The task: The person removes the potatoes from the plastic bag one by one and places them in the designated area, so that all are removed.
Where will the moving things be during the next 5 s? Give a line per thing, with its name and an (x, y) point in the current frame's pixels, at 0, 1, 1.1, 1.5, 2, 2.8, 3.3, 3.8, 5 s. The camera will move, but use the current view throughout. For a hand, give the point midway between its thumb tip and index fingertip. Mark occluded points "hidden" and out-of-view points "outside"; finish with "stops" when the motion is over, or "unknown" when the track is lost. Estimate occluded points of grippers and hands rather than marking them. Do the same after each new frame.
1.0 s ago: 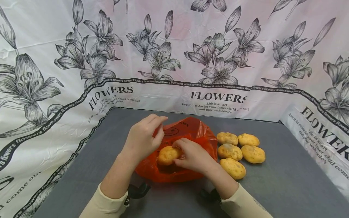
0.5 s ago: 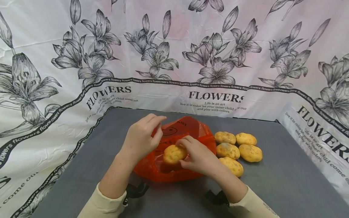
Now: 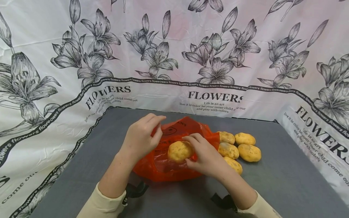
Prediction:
yellow potato: (181, 151) (191, 153) (193, 152) (203, 152) (211, 154) (231, 151) (243, 156) (256, 164) (253, 167)
right hand: (187, 149) (198, 153) (201, 153) (210, 152) (218, 154) (239, 152) (249, 158) (263, 164) (260, 166)

